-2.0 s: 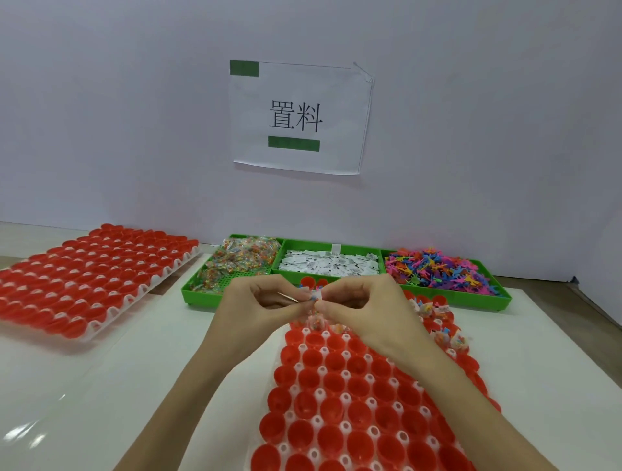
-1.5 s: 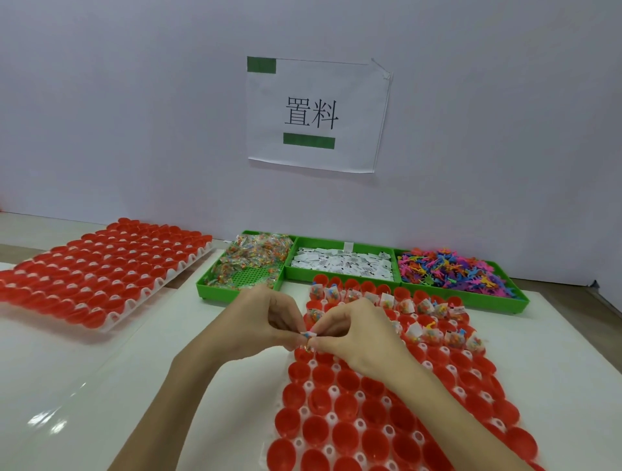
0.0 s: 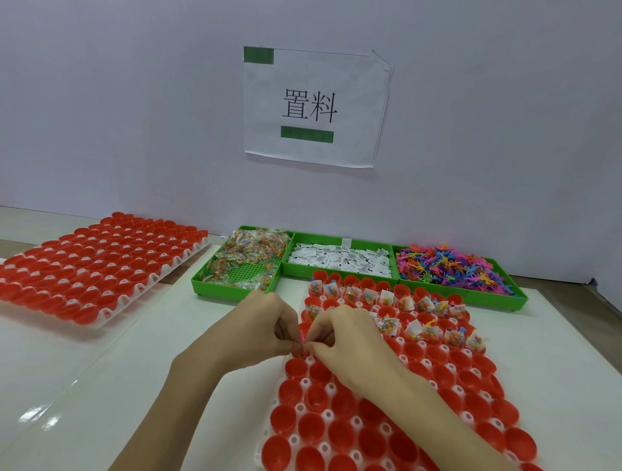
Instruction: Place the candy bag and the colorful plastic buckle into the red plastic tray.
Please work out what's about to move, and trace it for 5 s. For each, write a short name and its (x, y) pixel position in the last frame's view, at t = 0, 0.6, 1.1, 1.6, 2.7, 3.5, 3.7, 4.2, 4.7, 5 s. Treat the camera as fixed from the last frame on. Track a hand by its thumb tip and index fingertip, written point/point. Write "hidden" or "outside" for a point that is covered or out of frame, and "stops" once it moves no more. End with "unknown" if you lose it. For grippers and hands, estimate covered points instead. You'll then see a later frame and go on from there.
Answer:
small clear candy bag: hidden hidden hidden (252, 277) (344, 293) (326, 292) (324, 292) (328, 292) (354, 296) (394, 338)
small white paper slip: hidden hidden hidden hidden hidden hidden hidden (377, 260) (420, 296) (406, 332)
left hand: (296, 348)/(299, 345) (294, 307)/(285, 323) (264, 279)/(258, 280) (246, 279)/(254, 276) (344, 293)/(345, 284) (321, 290)/(323, 281) (319, 291)/(322, 283) (321, 293)/(324, 282) (347, 304)/(343, 270) (390, 343)/(397, 326)
right hand: (306, 339)/(303, 342) (450, 314)/(433, 302) (477, 314)/(461, 309) (474, 314)/(459, 311) (473, 318)/(456, 315) (363, 270)/(359, 268) (362, 270)/(362, 268) (376, 259)/(375, 258) (422, 297)/(416, 289) (411, 334)/(407, 324)

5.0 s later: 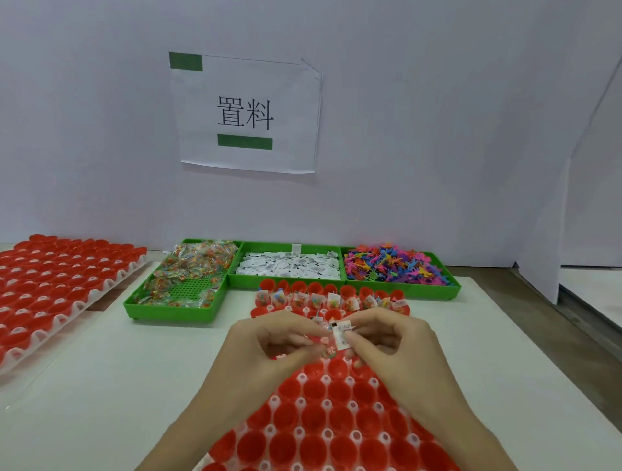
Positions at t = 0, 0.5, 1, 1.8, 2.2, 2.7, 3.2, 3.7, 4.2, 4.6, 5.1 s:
small clear candy bag: (328, 344) (332, 345) (313, 326) (283, 322) (285, 320) (317, 336) (302, 325) (266, 303) (267, 358) (265, 362) (267, 364)
small white paper slip: (342, 335) (332, 344) (314, 325) (284, 322) (285, 319) (320, 336) (303, 325) (268, 297) (271, 351) (268, 359) (268, 360)
orange plastic buckle: hidden hidden hidden hidden (370, 253) (320, 329) (303, 323) (265, 287) (267, 345) hidden hidden
left hand: (324, 349)/(329, 331) (327, 349)/(330, 334) (303, 333)/(300, 327) (277, 319)/(273, 316) (279, 319)/(276, 315) (312, 334)/(311, 325) (298, 331)/(302, 316) (262, 311)/(262, 287) (269, 353)/(268, 332) (267, 364)/(261, 353) (268, 360)/(268, 352)
right hand: (347, 336)/(342, 327) (337, 356)/(325, 346) (335, 316)/(326, 313) (373, 262)/(376, 263) (374, 257)/(375, 261) (323, 336)/(317, 339) (307, 333)/(302, 318) (269, 306)/(271, 292) (266, 359)/(270, 345) (266, 361)/(268, 353) (267, 352)/(264, 352)

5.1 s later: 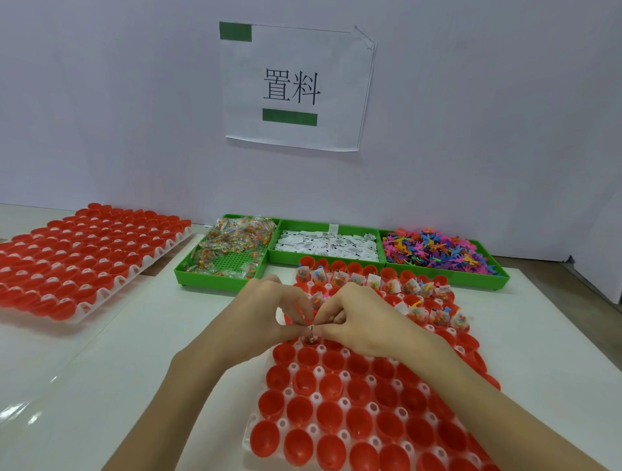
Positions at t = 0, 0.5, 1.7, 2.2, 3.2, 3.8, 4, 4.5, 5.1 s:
small clear candy bag: hidden hidden hidden (248, 257) (336, 282) (322, 277) (324, 277) (324, 279) (379, 310)
small white paper slip: hidden hidden hidden hidden hidden hidden (354, 249) (373, 232) (381, 307)
left hand: (313, 332)/(313, 325) (309, 326)/(312, 328) (246, 262)/(248, 256) (243, 267)/(253, 263) (342, 293)/(347, 287) (321, 285)/(334, 278) (319, 282)/(330, 276) (318, 282)/(331, 273) (372, 312)/(372, 300)
right hand: (311, 324)/(307, 325) (316, 326)/(312, 324) (450, 283)/(435, 285) (450, 285)/(436, 288) (422, 290)/(409, 285) (357, 252)/(358, 253) (359, 252)/(363, 262) (370, 227)/(373, 236) (384, 311)/(377, 312)

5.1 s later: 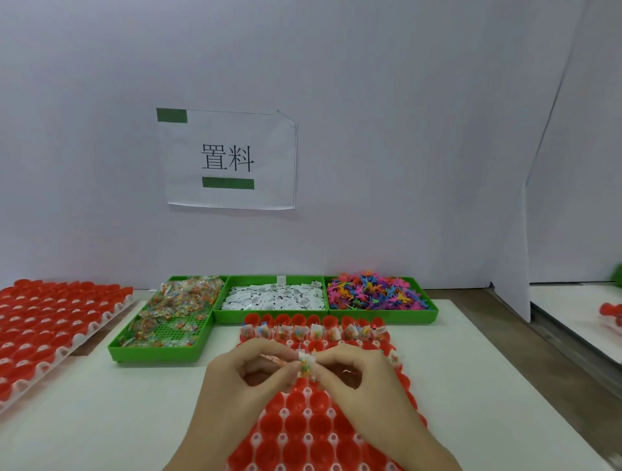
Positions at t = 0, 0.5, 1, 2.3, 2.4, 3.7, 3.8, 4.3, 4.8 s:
small clear candy bag: (305, 366) (293, 362) (288, 363) (276, 350) (278, 352) (275, 398) (277, 397) (273, 396) (274, 401)
small white paper slip: (306, 362) (291, 366) (286, 366) (277, 346) (278, 349) (276, 394) (277, 394) (273, 394) (274, 398)
dark blue plastic buckle: hidden hidden hidden (279, 337) (280, 338) (276, 385) (275, 385) (274, 390) (274, 390)
left hand: (298, 369)/(297, 357) (289, 365)/(294, 358) (283, 363)/(288, 355) (274, 352)/(275, 333) (274, 355)/(276, 333) (280, 398)/(271, 394) (280, 403)/(271, 399) (263, 399)/(271, 387) (276, 394)/(276, 390)
right hand: (310, 366)/(303, 369) (354, 308)/(341, 306) (374, 304)/(374, 303) (287, 345)/(278, 335) (287, 348)/(280, 337) (278, 384)/(271, 381) (277, 386)/(271, 384) (274, 393)/(272, 393) (276, 387)/(270, 390)

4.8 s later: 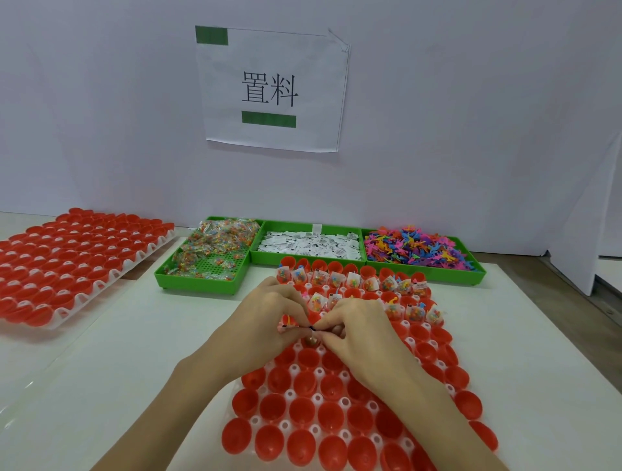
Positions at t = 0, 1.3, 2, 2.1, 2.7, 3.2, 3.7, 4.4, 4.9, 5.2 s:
small clear candy bag: hidden hidden hidden (227, 265) (275, 252) (294, 280) (287, 275) (292, 275) (326, 302) (346, 314)
small white paper slip: hidden hidden hidden hidden hidden hidden hidden (333, 233) (344, 310) (354, 315)
left hand: (315, 332)/(314, 328) (270, 278)/(269, 281) (215, 265)/(235, 255) (211, 265)/(229, 257) (283, 260)/(274, 252) (295, 291)/(281, 289) (287, 284)/(286, 269) (293, 283)/(293, 270) (329, 311)/(324, 297) (341, 311)/(345, 306)
right hand: (314, 326)/(308, 328) (394, 276)/(381, 276) (399, 274)/(387, 278) (402, 272)/(390, 275) (401, 274)/(388, 278) (377, 278)/(368, 272) (336, 254)/(341, 251) (342, 229)/(341, 232) (352, 309)/(352, 313) (358, 310)/(362, 317)

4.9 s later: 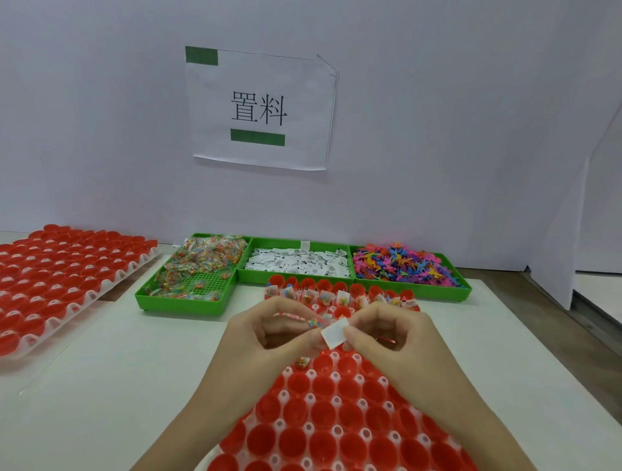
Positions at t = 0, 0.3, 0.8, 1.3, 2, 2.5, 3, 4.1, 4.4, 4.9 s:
small clear candy bag: (317, 324) (339, 337) (342, 328) (312, 326) (305, 319) (314, 328) (321, 334) (325, 361) stops
small white paper slip: (335, 333) (347, 338) (333, 339) (311, 321) (306, 314) (316, 323) (321, 327) (325, 362) stops
green plastic buckle: hidden hidden hidden hidden (382, 257) (328, 323) (323, 329) (326, 356) (325, 362) (326, 363)
left hand: (320, 335)/(315, 320) (333, 335)/(337, 329) (327, 341)/(317, 327) (306, 325)/(310, 322) (302, 318)/(305, 310) (311, 327)/(311, 313) (319, 335)/(315, 323) (322, 366)/(326, 356) (324, 365)/(323, 363) (320, 363)/(321, 364)
right hand: (344, 331)/(344, 336) (350, 333)/(354, 340) (353, 322)/(350, 330) (397, 272)/(386, 267) (383, 253)/(383, 253) (340, 320)/(337, 319) (330, 325)/(333, 321) (328, 356)/(328, 352) (325, 361)/(324, 362) (333, 354)/(325, 357)

